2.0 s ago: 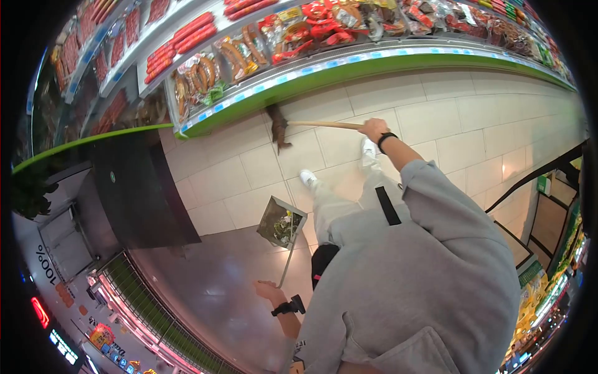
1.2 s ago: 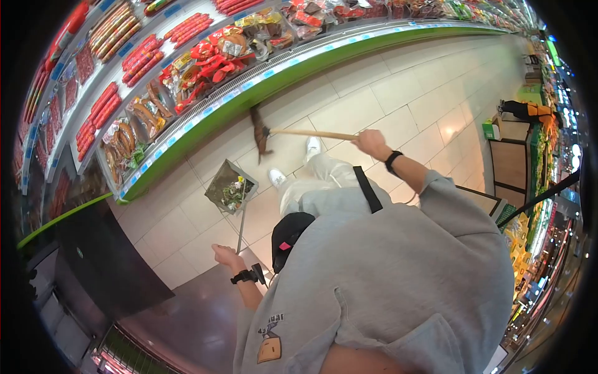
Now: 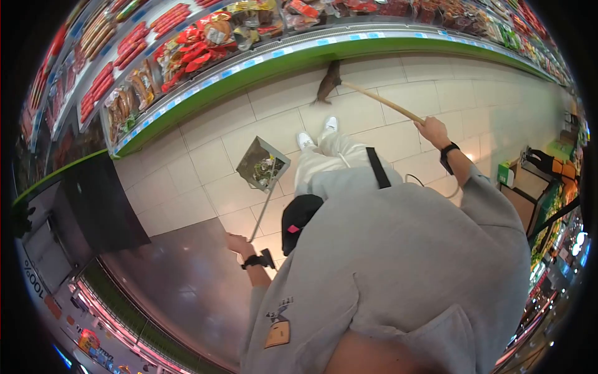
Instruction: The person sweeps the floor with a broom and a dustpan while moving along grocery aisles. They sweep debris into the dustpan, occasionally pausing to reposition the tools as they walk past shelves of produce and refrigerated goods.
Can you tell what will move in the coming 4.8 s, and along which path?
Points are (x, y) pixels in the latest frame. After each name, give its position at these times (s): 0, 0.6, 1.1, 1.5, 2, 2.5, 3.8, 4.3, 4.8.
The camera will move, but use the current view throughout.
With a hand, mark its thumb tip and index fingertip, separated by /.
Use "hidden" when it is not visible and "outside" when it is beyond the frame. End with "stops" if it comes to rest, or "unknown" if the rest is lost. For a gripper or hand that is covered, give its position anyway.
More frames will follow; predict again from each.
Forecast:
broom with wooden handle and brown bristles: (369, 94) (242, 154) (316, 107) (311, 104) (264, 117) (376, 103) (432, 92) (399, 78) (417, 111)
long-handled metal dustpan: (263, 165) (261, 218) (271, 228) (255, 186) (255, 172) (260, 175) (366, 126) (351, 104) (350, 104)
left hand: (228, 233)/(232, 239) (270, 288)/(277, 293) (265, 280)/(271, 283) (255, 261)/(262, 266) (237, 262)/(242, 270) (230, 222)/(235, 230) (314, 167)/(320, 181) (326, 136)/(330, 145) (334, 120)/(331, 132)
right hand: (416, 122)/(427, 126) (278, 137)/(283, 134) (376, 105)/(382, 104) (377, 110)/(388, 110) (305, 112)/(310, 112) (414, 134)/(420, 137) (464, 121)/(468, 126) (437, 109)/(444, 119) (453, 154)/(459, 165)

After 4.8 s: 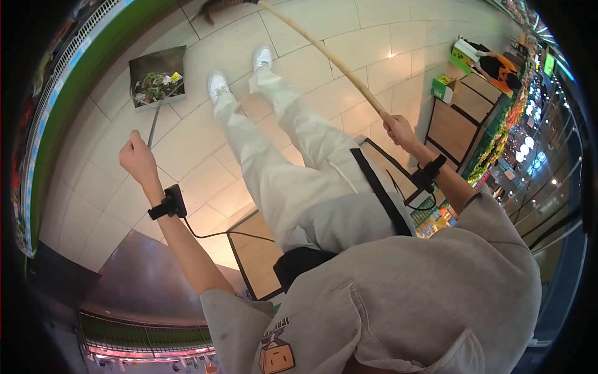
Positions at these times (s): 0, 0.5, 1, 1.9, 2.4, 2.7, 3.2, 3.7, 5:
broom with wooden handle and brown bristles: (308, 36) (299, 54) (361, 23) (253, 90) (224, 116) (240, 98) (282, 93) (297, 68) (226, 111)
long-handled metal dustpan: (158, 79) (158, 81) (155, 85) (152, 89) (156, 90) (162, 81) (171, 79) (155, 110) (145, 136)
left hand: (135, 131)/(140, 151) (145, 119)/(145, 132) (170, 107)/(167, 116) (173, 106)/(169, 116) (174, 104)/(169, 114) (176, 103)/(171, 112) (169, 108)/(165, 117) (146, 153)/(145, 161) (146, 193)/(149, 199)
right hand: (379, 109)/(389, 127) (356, 129)/(368, 149) (416, 108)/(424, 123) (348, 167)/(346, 161) (317, 188)/(314, 184) (315, 182)/(312, 178) (358, 184)/(356, 177) (343, 151)/(343, 149) (304, 181)/(306, 175)

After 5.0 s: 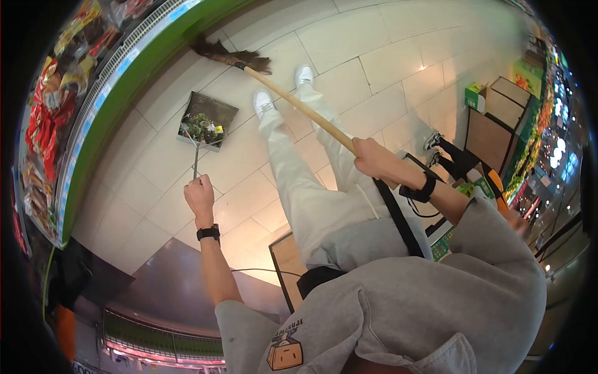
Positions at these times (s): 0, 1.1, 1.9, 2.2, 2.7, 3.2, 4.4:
broom with wooden handle and brown bristles: (290, 97) (269, 134) (487, 115) (496, 113) (494, 99) (493, 82) (517, 55)
long-handled metal dustpan: (207, 122) (207, 130) (431, 38) (479, 34) (509, 30) (515, 21) (524, 27)
left hand: (202, 175)/(204, 184) (200, 177)/(199, 187) (407, 21)/(389, 24) outside outside (512, 3)/(511, 1) unknown
right hand: (362, 160)/(362, 156) (353, 188)/(354, 188) (475, 152)/(477, 156) (490, 124)/(491, 126) (491, 95)/(492, 93) (496, 88)/(494, 86) (517, 56)/(518, 56)

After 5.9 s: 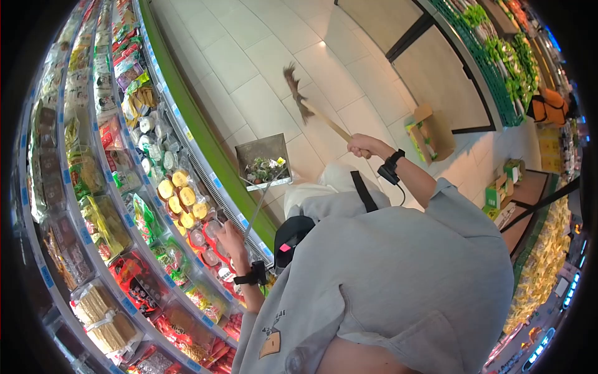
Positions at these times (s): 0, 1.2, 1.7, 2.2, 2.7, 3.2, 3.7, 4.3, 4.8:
broom with wooden handle and brown bristles: (321, 116) (283, 5) (309, 6) outside outside outside outside outside outside
long-handled metal dustpan: (263, 163) (242, 57) (223, 25) (193, 22) (165, 4) outside outside outside outside
left hand: (227, 221)/(235, 233) (216, 105)/(224, 104) (189, 63)/(190, 65) (163, 44)/(167, 47) (140, 22)/(140, 26) (127, 6)/(127, 9) outside outside outside
right hand: (347, 148)/(352, 149) outside (351, 9)/(364, 11) outside outside outside outside outside outside

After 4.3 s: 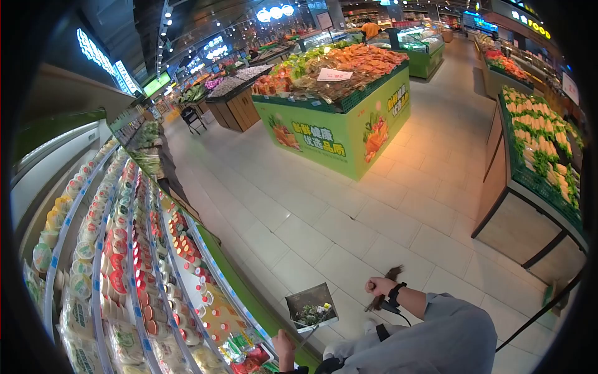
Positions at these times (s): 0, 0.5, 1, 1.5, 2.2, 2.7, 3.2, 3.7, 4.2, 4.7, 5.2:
broom with wooden handle and brown bristles: (388, 279) (368, 285) (343, 266) (299, 197) (302, 195) (289, 174) (254, 146) (266, 147) (245, 141) (250, 136) (246, 122)
long-handled metal dustpan: (311, 309) (280, 278) (265, 257) (242, 215) (234, 183) (232, 174) (226, 157) (232, 149) (215, 149) (217, 144) (228, 127)
left hand: (282, 330)/(287, 339) (256, 284)/(255, 291) (246, 263)/(245, 268) (217, 228)/(217, 232) (213, 193)/(211, 196) (207, 180)/(205, 182) (206, 160)/(204, 161) (204, 155)/(202, 156) (198, 155)/(196, 156) (200, 146)/(199, 147) (210, 128)/(208, 129)
right hand: (368, 283)/(373, 282) (379, 290)/(378, 291) (345, 275)/(343, 276) (290, 206)/(289, 205) (301, 202)/(303, 203) (276, 178)/(277, 179) (246, 156)/(247, 158) (258, 153)/(259, 152) (240, 150)/(239, 147) (245, 141)/(246, 141) (239, 128)/(241, 126)

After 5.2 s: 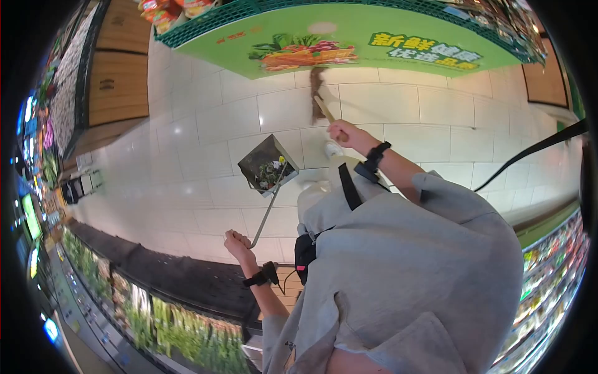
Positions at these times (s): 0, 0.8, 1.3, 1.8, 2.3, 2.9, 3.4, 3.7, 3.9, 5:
broom with wooden handle and brown bristles: (323, 108) (281, 105) (266, 99) (247, 112) (238, 110) (223, 117) (229, 116) (240, 107) (245, 97) (227, 82)
long-handled metal dustpan: (268, 165) (223, 112) (218, 112) (217, 109) (218, 108) (219, 108) (220, 106) (225, 109) (224, 113) (205, 123)
left hand: (230, 230)/(235, 240) (210, 118)/(210, 127) (213, 117)/(214, 125) (221, 114)/(221, 121) (217, 112)/(217, 119) (220, 113)/(219, 120) (219, 113)/(218, 120) (215, 116)/(214, 124) (213, 123)/(212, 131) (183, 157)/(186, 164)
right hand: (336, 144)/(331, 134) (277, 146)/(282, 150) (276, 137)/(277, 141) (252, 150)/(255, 153) (246, 150)/(249, 150) (229, 153)/(232, 154) (236, 153)/(239, 153) (254, 141)/(257, 140) (264, 129)/(267, 129) (249, 96)/(253, 93)

